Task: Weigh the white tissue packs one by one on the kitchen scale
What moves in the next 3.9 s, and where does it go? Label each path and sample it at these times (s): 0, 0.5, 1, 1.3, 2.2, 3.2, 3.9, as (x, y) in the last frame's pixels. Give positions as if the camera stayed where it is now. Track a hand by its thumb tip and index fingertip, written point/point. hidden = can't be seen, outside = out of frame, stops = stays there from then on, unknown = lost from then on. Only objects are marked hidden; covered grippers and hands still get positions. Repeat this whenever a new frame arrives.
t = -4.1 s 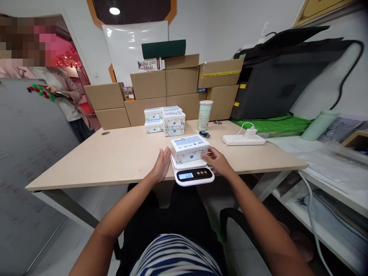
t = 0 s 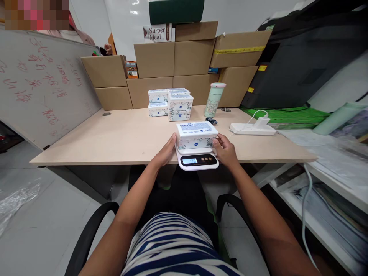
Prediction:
white tissue pack: (196, 134) (196, 134) (196, 134) (196, 134) (175, 134) (151, 102) (154, 105)
right hand: (213, 140)/(211, 134) (214, 139)/(213, 134) (216, 138)/(215, 133) (217, 138)/(216, 133) (181, 141)/(184, 123) (154, 102)/(152, 99) (150, 104)/(147, 107)

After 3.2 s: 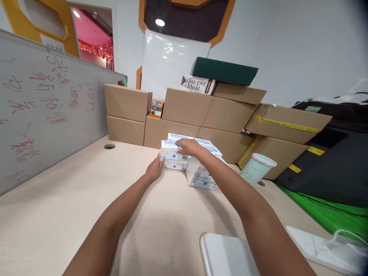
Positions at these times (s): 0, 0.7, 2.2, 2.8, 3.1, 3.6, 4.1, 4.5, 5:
white tissue pack: (174, 150) (176, 154) (185, 150) stops
white tissue pack: (206, 166) (206, 166) outside outside stops
right hand: (179, 153)/(175, 146) (172, 153)/(167, 154) outside/(300, 274) outside outside outside outside outside outside

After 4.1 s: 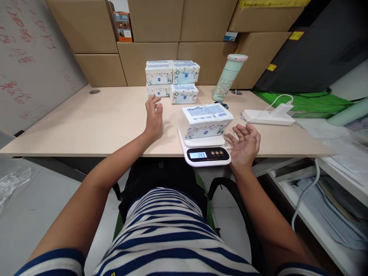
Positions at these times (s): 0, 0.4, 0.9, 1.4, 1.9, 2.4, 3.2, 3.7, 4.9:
white tissue pack: (206, 121) (206, 121) (206, 121) (205, 121) (147, 115) (145, 101) (156, 94) stops
left hand: (160, 103)/(162, 98) (160, 103)/(163, 99) (161, 103)/(165, 100) (184, 137)/(183, 117) (138, 130)/(137, 118) (138, 105)/(134, 107) (145, 101)/(144, 99) (145, 101)/(143, 99) (146, 97)/(143, 91)
right hand: (256, 132)/(246, 126) (257, 131)/(244, 126) (255, 132)/(243, 127) (219, 135)/(226, 124) (158, 117)/(155, 108) (176, 103)/(169, 98) (192, 108)/(190, 106) (201, 100)/(199, 88) (197, 86)/(206, 82)

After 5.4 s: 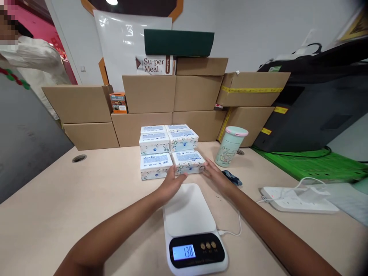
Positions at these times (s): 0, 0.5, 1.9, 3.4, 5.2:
white tissue pack: (189, 162) (195, 163) (194, 198) stops
left hand: (185, 169)/(177, 162) (197, 176)/(191, 163) unknown
right hand: (203, 161)/(202, 154) (209, 164)/(208, 160) (225, 184)/(211, 177) (234, 181)/(218, 182) (249, 217)/(239, 176)

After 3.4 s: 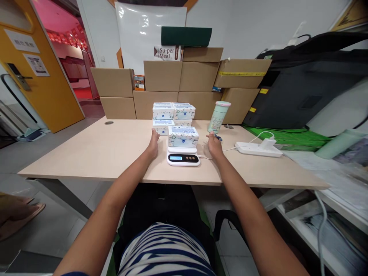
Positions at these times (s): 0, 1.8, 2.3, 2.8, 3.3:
white tissue pack: (183, 136) (183, 136) (177, 125) (160, 117) hidden
right hand: (210, 129)/(204, 136) (210, 137)/(210, 119) (183, 135)/(184, 122) (170, 121)/(167, 119) (179, 114)/(178, 109)

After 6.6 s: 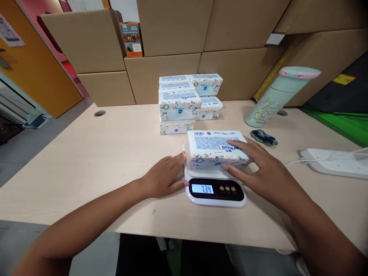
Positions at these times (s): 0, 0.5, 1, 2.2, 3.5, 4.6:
white tissue pack: (217, 150) (218, 148) (219, 148) (219, 148) (199, 146) (168, 138)
white digital kitchen scale: (215, 179) (215, 179) (215, 179) (215, 179) (215, 179) (204, 186)
left hand: (188, 185)/(191, 152) (190, 182)/(190, 149) (187, 179)/(187, 143) (173, 165)/(180, 152) (182, 173)/(184, 141) (168, 159)/(172, 149)
right hand: (225, 162)/(227, 142) (228, 162)/(234, 131) (278, 157)/outside (248, 168)/(299, 138) (240, 154)/(240, 134) (210, 179)/(207, 157)

